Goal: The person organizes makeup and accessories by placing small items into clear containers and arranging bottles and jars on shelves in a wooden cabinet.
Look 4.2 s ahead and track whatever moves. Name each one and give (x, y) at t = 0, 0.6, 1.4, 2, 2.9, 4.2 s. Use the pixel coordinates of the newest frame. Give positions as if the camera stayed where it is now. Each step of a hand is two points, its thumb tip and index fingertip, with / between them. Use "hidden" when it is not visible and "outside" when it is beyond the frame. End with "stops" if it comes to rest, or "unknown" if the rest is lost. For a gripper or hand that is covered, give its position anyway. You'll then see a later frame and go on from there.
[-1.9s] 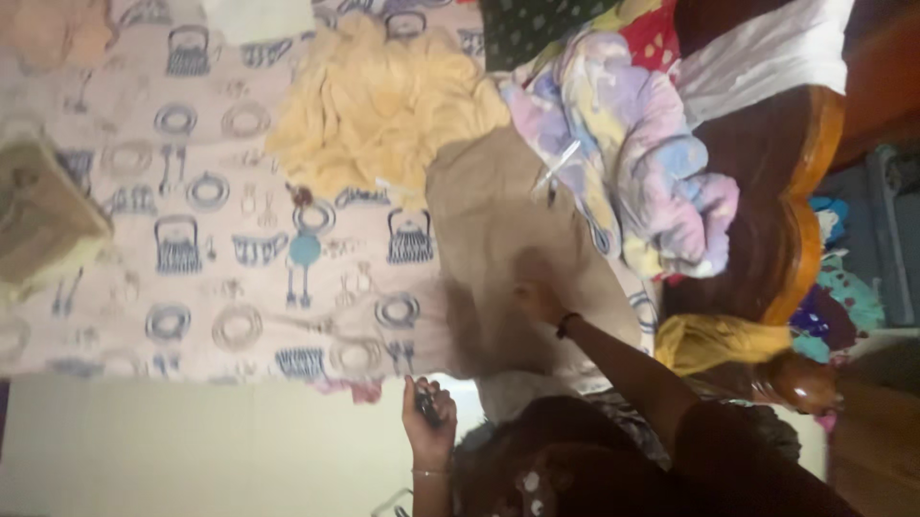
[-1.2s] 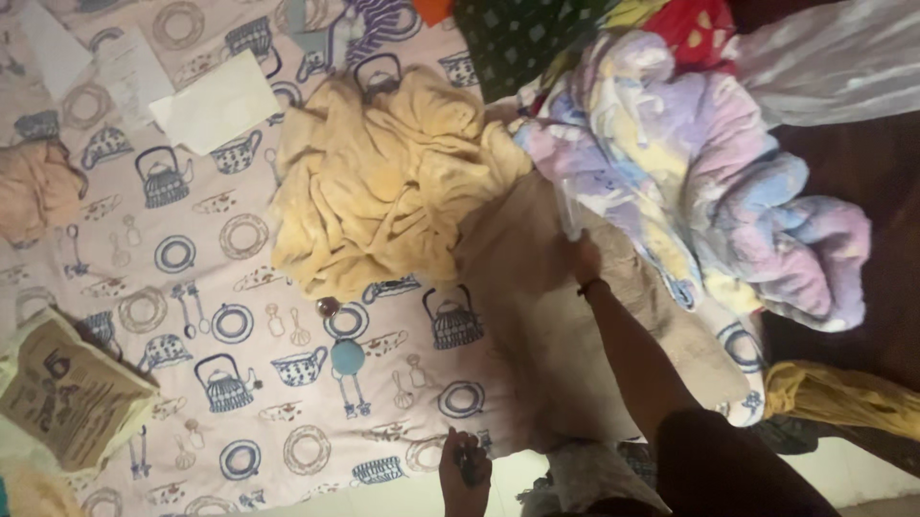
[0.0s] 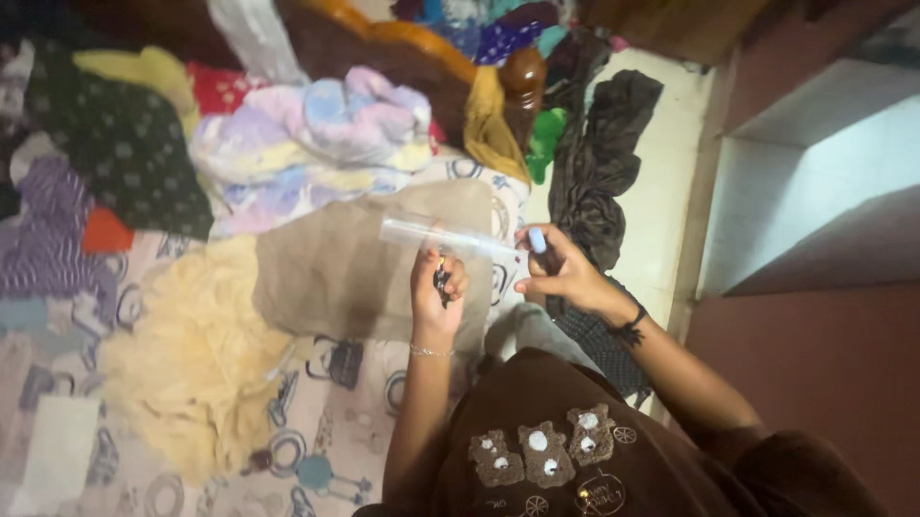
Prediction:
bunch of small dark hair clips: (441, 283) (498, 214) (448, 251) (393, 500) (430, 374) (499, 350)
clear plastic packaging sleeve: (450, 238) (509, 157) (429, 217) hidden hidden hidden
small cosmetic stick with pale blue cap: (536, 241) (604, 176) (517, 178) (386, 376) (437, 319) (489, 304)
left hand: (431, 253)/(439, 239) (480, 182)/(489, 187) (426, 233)/(426, 230) (359, 501)/(357, 481) (441, 345)/(431, 341) (507, 328)/(491, 323)
right hand: (521, 287)/(518, 238) (580, 189)/(582, 169) (507, 200)/(491, 191) (389, 370)/(376, 374) (450, 312)/(427, 302) (499, 297)/(477, 299)

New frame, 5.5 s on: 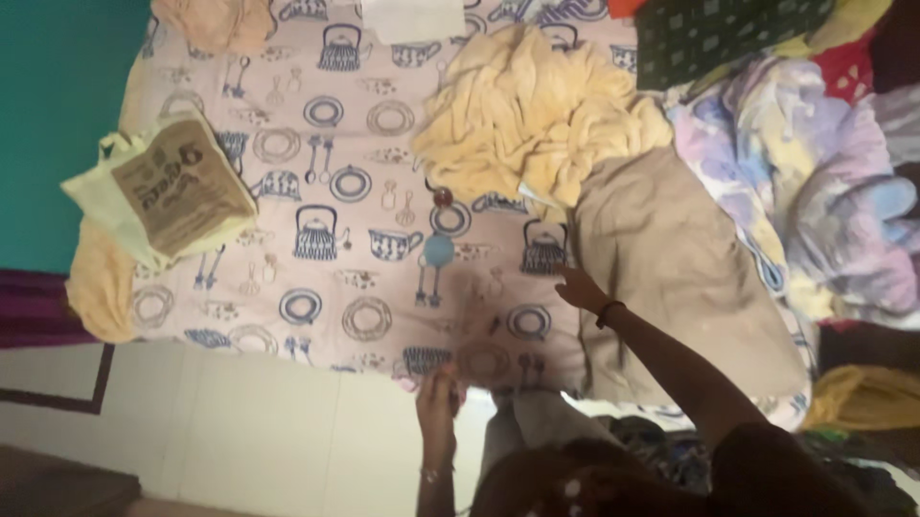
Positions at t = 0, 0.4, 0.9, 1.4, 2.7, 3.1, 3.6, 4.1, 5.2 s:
bunch of small dark hair clips: hidden hidden (474, 332) (467, 333) hidden hidden (644, 375) outside outside
small jar with yellow lid: (443, 198) (443, 198) (443, 198) (443, 198) (431, 328) (482, 373) (680, 386) outside outside
white and green tube: (536, 195) (534, 198) hidden hidden (467, 338) (570, 385) (727, 457) outside outside
left hand: (445, 373)/(455, 369) (478, 326)/(483, 324) (488, 321)/(488, 320) (479, 320)/(478, 319) (423, 348)/(430, 341) (467, 363)/(480, 351) (677, 385)/(663, 371) outside outside
right hand: (550, 276)/(545, 255) (523, 210)/(522, 188) (505, 183)/(504, 174) (498, 200)/(497, 196) (456, 346)/(434, 323) (503, 406)/(478, 376) (752, 444)/(761, 431) outside outside

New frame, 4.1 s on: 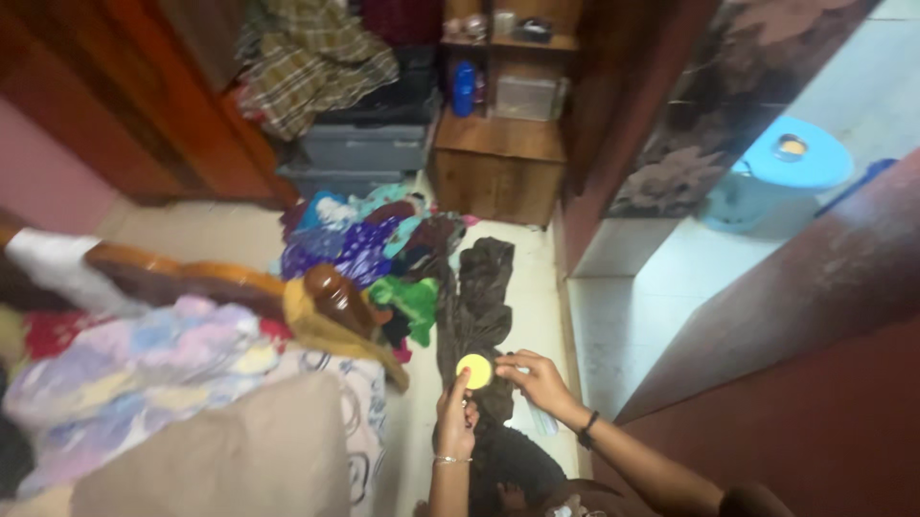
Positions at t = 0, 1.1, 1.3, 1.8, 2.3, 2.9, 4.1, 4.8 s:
bunch of small dark hair clips: (469, 414) (480, 155) (475, 128) hidden hidden (517, 67) (504, 42) (499, 39)
small jar with yellow lid: (473, 372) (545, 59) outside outside outside outside stops
white and green tube: (538, 414) (548, 90) (559, 15) hidden hidden outside (530, 60) (533, 49)
left hand: (464, 372)/(466, 382) (487, 136)/(492, 143) (479, 113)/(483, 118) (484, 90)/(491, 99) (516, 75)/(520, 82) (520, 58)/(528, 61) (514, 38)/(514, 43) (508, 38)/(507, 41)
right hand: (498, 372)/(494, 366) (535, 67)/(550, 58) outside outside outside outside (523, 43)/(521, 43) (520, 33)/(519, 36)

